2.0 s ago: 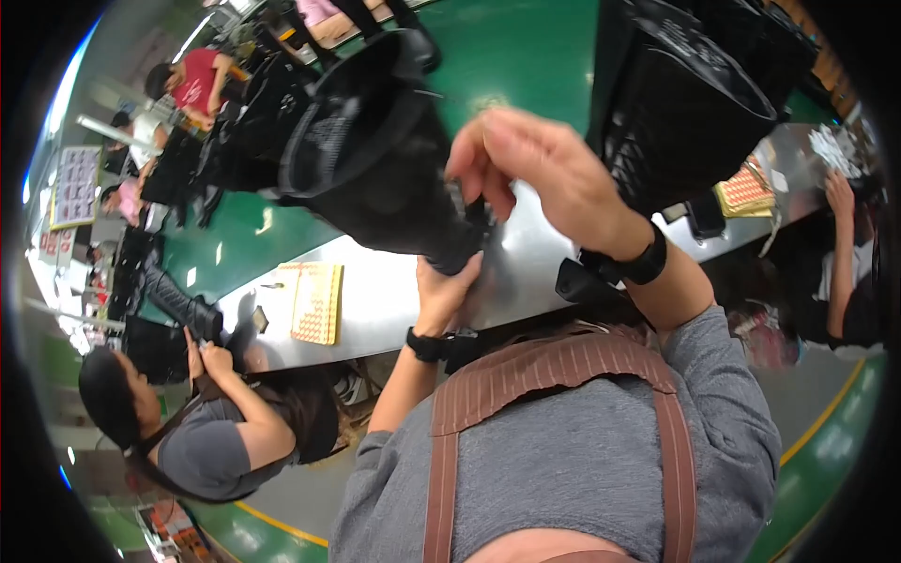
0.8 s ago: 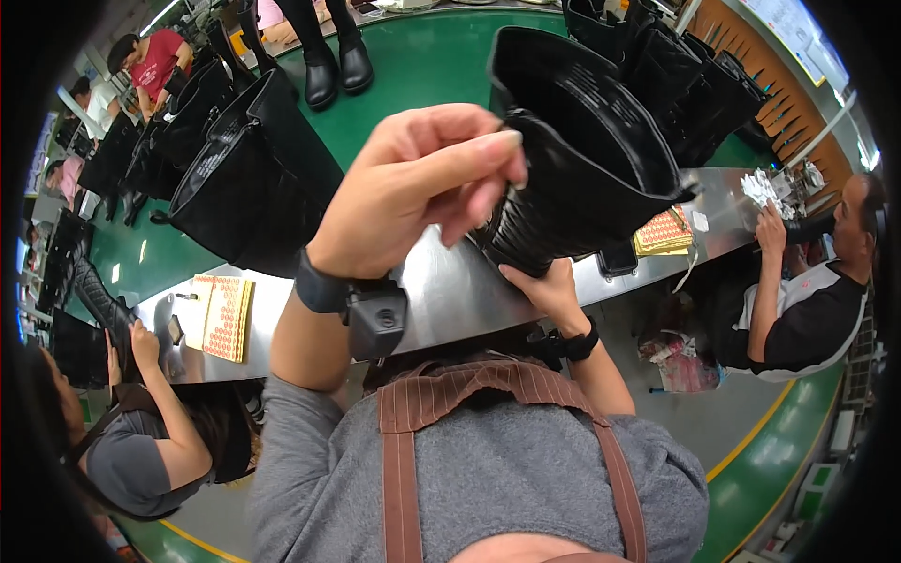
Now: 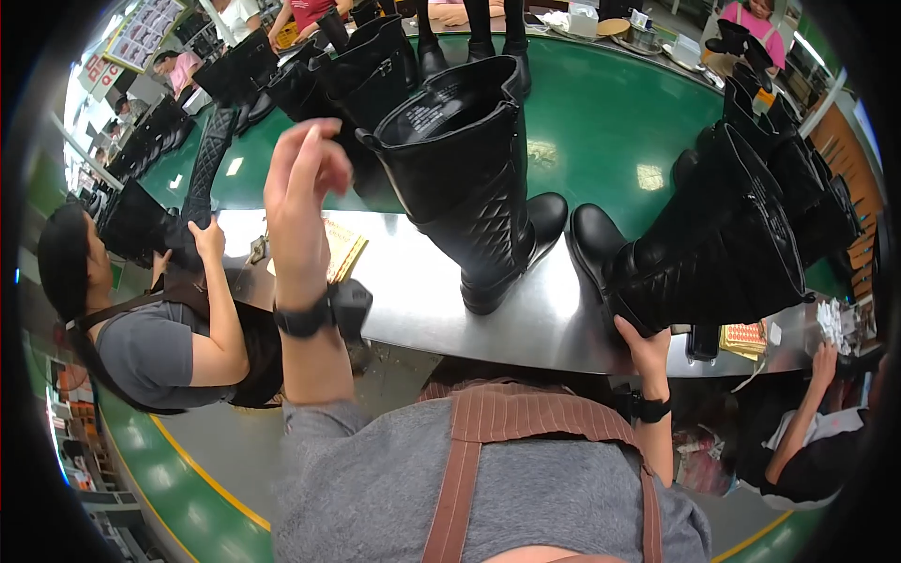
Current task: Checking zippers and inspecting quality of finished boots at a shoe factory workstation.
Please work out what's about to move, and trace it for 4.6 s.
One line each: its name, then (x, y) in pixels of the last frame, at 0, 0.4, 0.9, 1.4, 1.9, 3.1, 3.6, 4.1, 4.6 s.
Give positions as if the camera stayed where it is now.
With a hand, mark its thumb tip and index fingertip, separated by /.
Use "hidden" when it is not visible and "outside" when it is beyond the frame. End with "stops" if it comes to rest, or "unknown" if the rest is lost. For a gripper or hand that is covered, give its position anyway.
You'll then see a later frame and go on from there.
tall black quilted boot: (472, 190) (470, 188) (484, 187) (467, 188) (447, 192) (419, 201) (461, 225) (451, 232) (418, 251)
tall black quilted boot: (697, 253) (690, 252) (692, 248) (693, 249) (705, 248) (682, 261) (664, 271) (710, 274) (706, 274)
left hand: (313, 138)/(333, 125) (400, 96)/(413, 54) (371, 106)/(385, 55) (360, 102)/(384, 76) (324, 143)/(339, 119) (496, 283)/(494, 258) (501, 261)/(534, 247) (508, 279)/(522, 259) (514, 302)/(513, 282)
right hand: (619, 319)/(632, 300) (619, 319)/(629, 301) (805, 233)/(780, 231) (759, 171)/(733, 162) (783, 184)/(756, 193) (602, 303)/(615, 280) (633, 292)/(607, 266) (628, 306)/(630, 287) (603, 364)/(619, 366)

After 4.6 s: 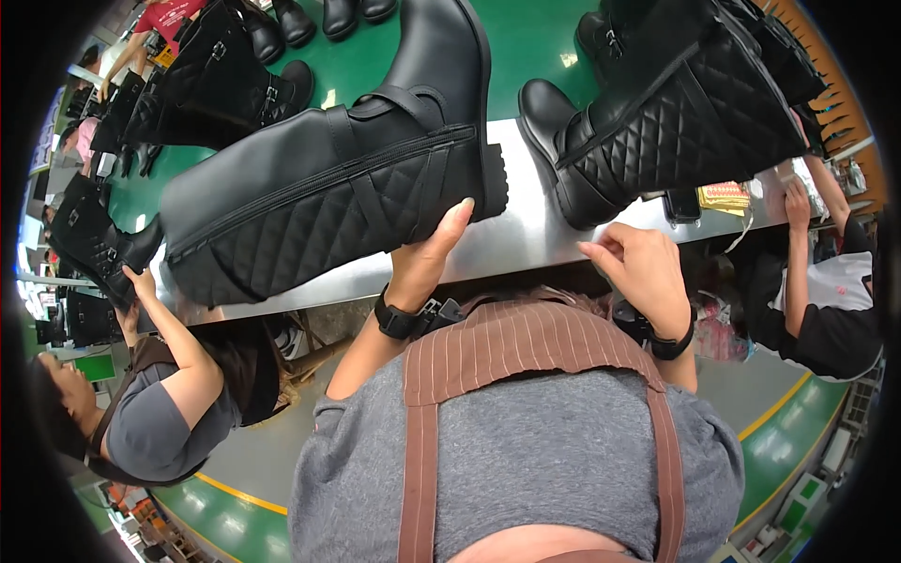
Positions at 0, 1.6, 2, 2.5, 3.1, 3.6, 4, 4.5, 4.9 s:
tall black quilted boot: (345, 190) (337, 261) (351, 276) (353, 272) (364, 268) (375, 267) (336, 227) (355, 194) (399, 145)
left hand: (466, 207)/(458, 187) (497, 219)/(489, 184) (491, 222)/(479, 188) (497, 220)/(480, 187) (499, 220)/(491, 183) (509, 216)/(497, 189) (482, 198)/(464, 174) (481, 195)/(465, 174) (469, 172)/(469, 148)
right hand: (587, 249)/(605, 247) (502, 184)/(512, 159) (492, 195)/(505, 180) (494, 186)/(506, 167) (501, 175)/(511, 158) (516, 169)/(513, 172) (546, 184)/(549, 182) (602, 204)/(614, 182) (610, 167)/(587, 157)

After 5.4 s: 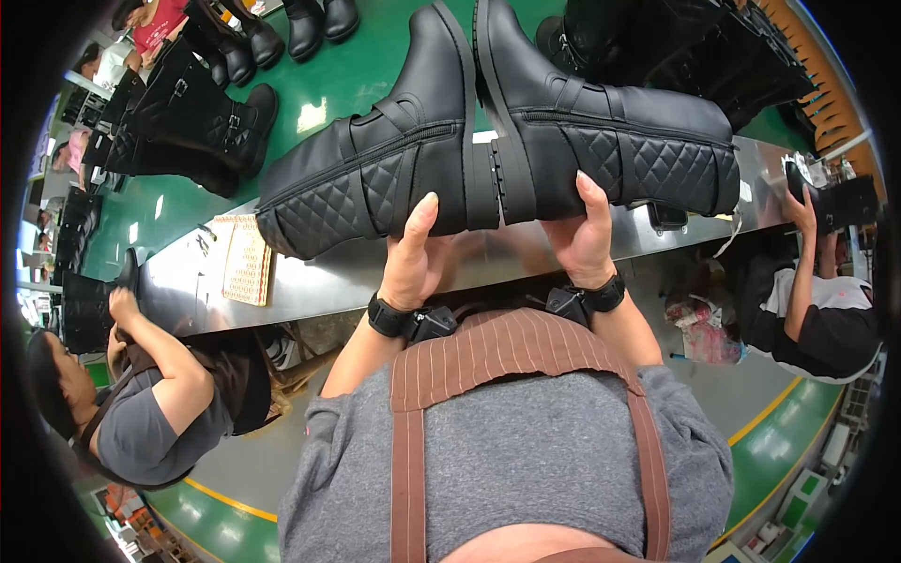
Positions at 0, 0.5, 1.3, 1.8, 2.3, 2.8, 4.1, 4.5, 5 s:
tall black quilted boot: (380, 169) (333, 156) (575, 147) (371, 109) (366, 121) (366, 124) (516, 77) (480, 27) (465, 30)
tall black quilted boot: (598, 141) (643, 115) (488, 73) (489, 105) (463, 100) (460, 99) (557, 168) (458, 148) (410, 187)
left hand: (423, 201)/(449, 176) (459, 179)/(450, 158) (412, 147)/(446, 149) (336, 181)/(377, 153) (329, 197)/(362, 172) (329, 198)/(359, 177) (403, 222)/(426, 196) (417, 242)/(364, 126) (439, 195)/(418, 128)
right hand: (584, 178)/(546, 162) (516, 195)/(514, 167) (548, 134)/(496, 142) (558, 140)/(506, 140) (543, 138)/(503, 139) (540, 140)/(500, 142) (508, 214)/(482, 145) (487, 187)/(487, 154) (551, 141)/(577, 31)

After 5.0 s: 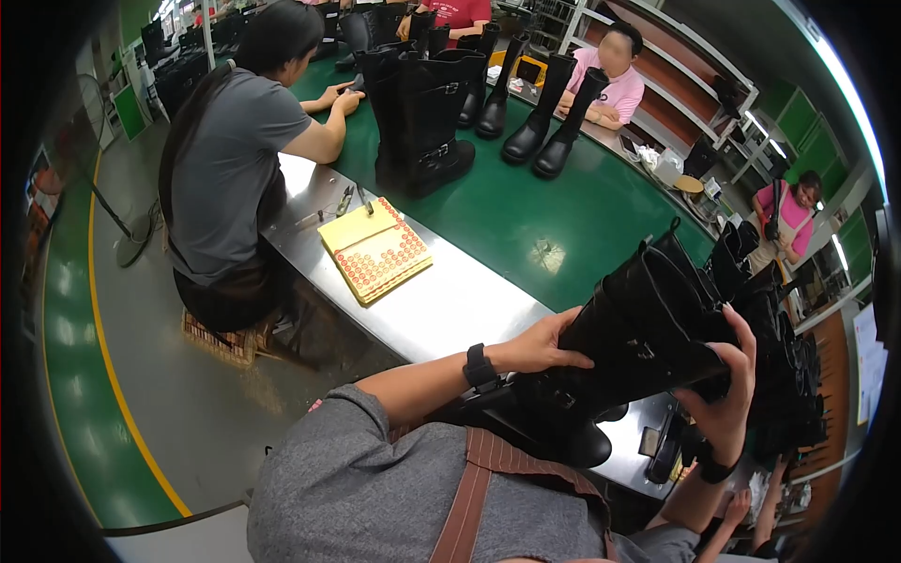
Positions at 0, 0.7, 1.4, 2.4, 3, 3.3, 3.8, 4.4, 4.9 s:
tall black quilted boot: (676, 296) (681, 295) (641, 182) stops
tall black quilted boot: (619, 359) (610, 344) (619, 168) stops
left hand: (589, 367)/(605, 319) (568, 356)/(588, 318) (507, 245)/(513, 251) (503, 250)/(506, 251) (515, 329)/(515, 320) (478, 361)/(480, 338) (481, 361)/(482, 337) (499, 367)/(499, 334) (496, 365)/(497, 333)
right hand: (686, 387)/(733, 353) (692, 344)/(701, 332) (673, 126)/(685, 129) (578, 379)/(576, 377) (585, 365)/(593, 345) (591, 343)/(597, 330) (582, 357)/(581, 350) (588, 355)/(589, 353) (589, 347)/(593, 345)

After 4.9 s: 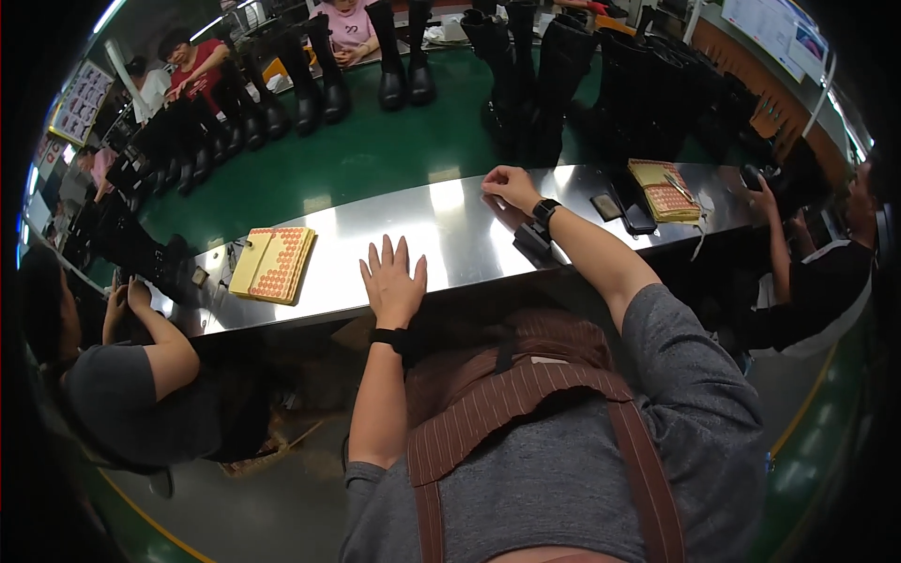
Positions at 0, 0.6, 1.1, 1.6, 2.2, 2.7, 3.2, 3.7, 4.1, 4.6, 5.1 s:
pair of black buckled boots: (529, 91) (529, 91) (529, 91) (453, 84) (313, 113) (321, 107) stops
tall black quilted boot: (509, 55) (509, 55) (509, 55) (509, 55) (509, 55) (509, 55) (509, 55) (509, 55) (510, 66) (493, 106) (418, 142)
tall black quilted boot: (538, 25) (538, 25) (538, 25) (538, 25) (538, 25) (538, 25) (538, 25) (538, 25) (517, 41) (500, 30) (521, 105)
left hand: (420, 260)/(400, 239) (419, 267)/(407, 248) (563, 134)/(517, 90) (453, 82)/(430, 103) (329, 133)/(310, 141) (346, 159)/(348, 156) (391, 202)/(409, 199) (395, 199)/(413, 197) (394, 197)/(414, 197) (521, 201)/(460, 122) (465, 196)/(430, 161)
right hand: (484, 187)/(487, 184) (479, 199)/(481, 199) (482, 198)/(487, 192) (485, 205)/(485, 204) (487, 205)/(488, 204) (485, 204)/(486, 203) (524, 41)/(530, 16) (533, 14)/outside (506, 27)/(521, 20) (539, 54)/(545, 24) (503, 186)/(532, 140)

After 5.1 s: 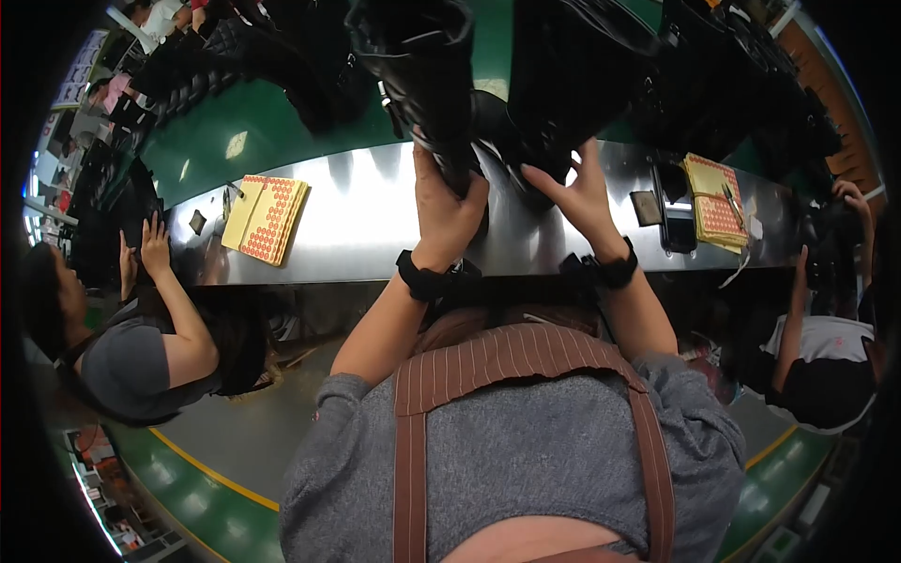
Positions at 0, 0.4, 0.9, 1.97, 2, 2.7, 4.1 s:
tall black quilted boot: (429, 91) (346, 155) (365, 139) (348, 148) (347, 148) (353, 179) (368, 192)
tall black quilted boot: (563, 91) (630, 107) (652, 148) (652, 148) (652, 148) (622, 150) (484, 200)
left hand: (474, 178)/(435, 128) (389, 188)/(379, 171) (415, 198)/(401, 175) (434, 237)/(417, 215) (433, 238)/(419, 215) (429, 211)/(430, 187) (459, 142)/(460, 121)
right hand: (525, 171)/(575, 115) (584, 152)/(591, 142) (627, 222)/(676, 212) (533, 261)/(537, 253) (552, 270)/(559, 265) (571, 202)/(564, 184) (550, 109)/(524, 103)

